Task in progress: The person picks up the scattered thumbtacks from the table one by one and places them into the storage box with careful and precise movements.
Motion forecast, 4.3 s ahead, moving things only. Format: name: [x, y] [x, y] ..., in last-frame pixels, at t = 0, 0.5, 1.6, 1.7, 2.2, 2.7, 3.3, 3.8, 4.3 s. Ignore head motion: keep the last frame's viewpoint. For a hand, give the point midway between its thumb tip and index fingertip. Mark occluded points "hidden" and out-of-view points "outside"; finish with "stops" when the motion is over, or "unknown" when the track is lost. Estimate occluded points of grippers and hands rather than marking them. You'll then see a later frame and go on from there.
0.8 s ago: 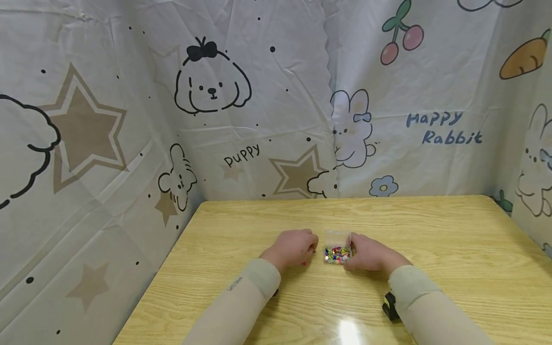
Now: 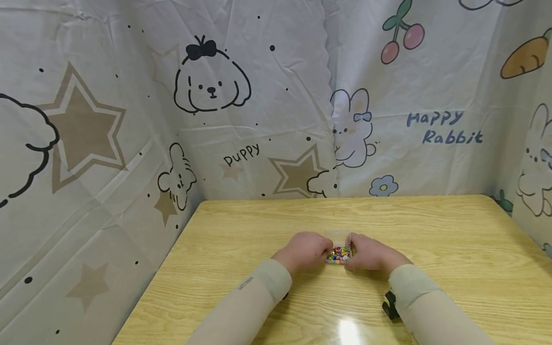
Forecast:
left hand: [318, 249] [317, 250] [293, 246] [290, 248] [291, 250] [299, 248] [315, 249] stops

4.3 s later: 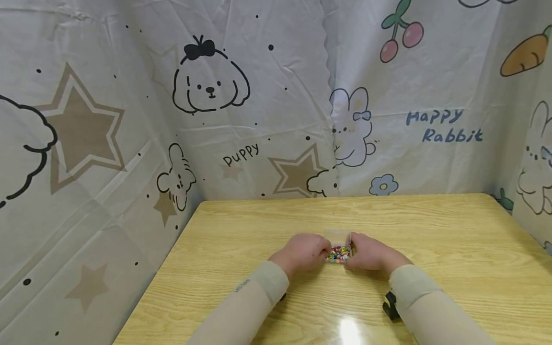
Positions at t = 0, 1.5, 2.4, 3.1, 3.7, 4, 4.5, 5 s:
left hand: [318, 250] [301, 249] [317, 247] [319, 251] [306, 241] [294, 238] [288, 246] [294, 244]

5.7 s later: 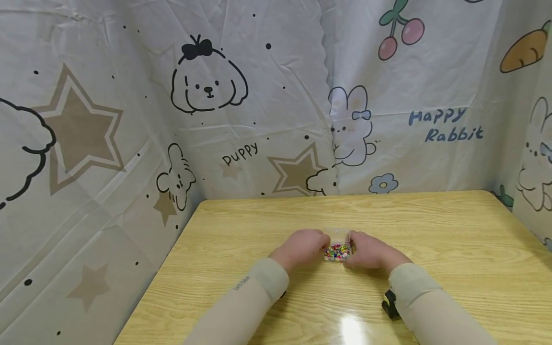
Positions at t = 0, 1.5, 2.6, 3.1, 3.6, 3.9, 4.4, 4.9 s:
dark thumbtack: [299, 257] [299, 257] [313, 249] hidden hidden hidden hidden hidden
left hand: [316, 245] [295, 243] [304, 244] [317, 247] [316, 249] [313, 247] [296, 248] [292, 251]

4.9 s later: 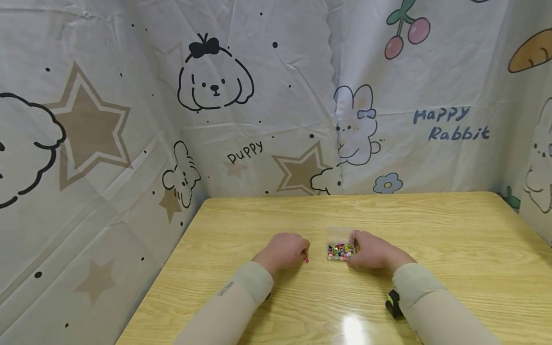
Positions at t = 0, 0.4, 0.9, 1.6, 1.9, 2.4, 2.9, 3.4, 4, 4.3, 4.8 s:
left hand: [296, 250] [300, 248] [317, 244] [327, 248] [327, 245] [318, 244] [301, 255] [302, 252] [315, 242] [322, 244] [326, 246]

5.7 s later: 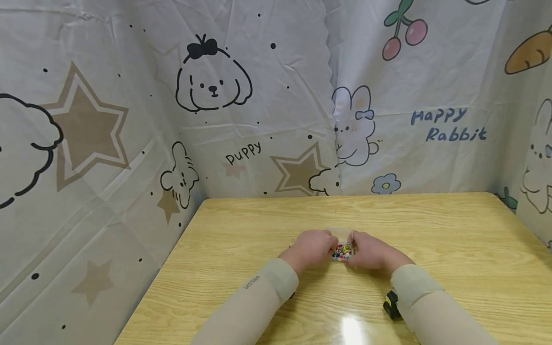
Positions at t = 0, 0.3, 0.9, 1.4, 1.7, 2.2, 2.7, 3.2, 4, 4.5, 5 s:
left hand: [323, 247] [318, 244] [291, 237] [286, 244] [286, 243] [291, 241] [311, 243] [324, 248] [325, 247] [302, 242] [286, 245]

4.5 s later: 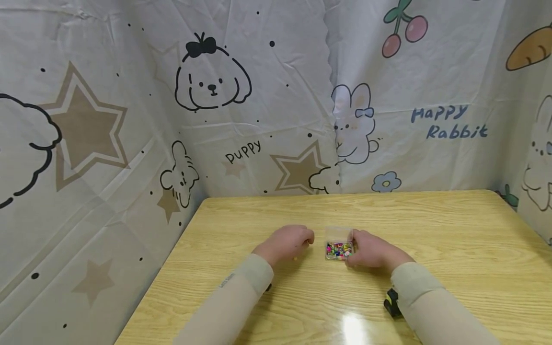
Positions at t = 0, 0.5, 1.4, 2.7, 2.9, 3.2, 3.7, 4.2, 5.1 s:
left hand: [302, 240] [286, 244] [285, 247] [322, 245] [324, 247] [325, 250] [314, 240] [289, 231] [285, 234]

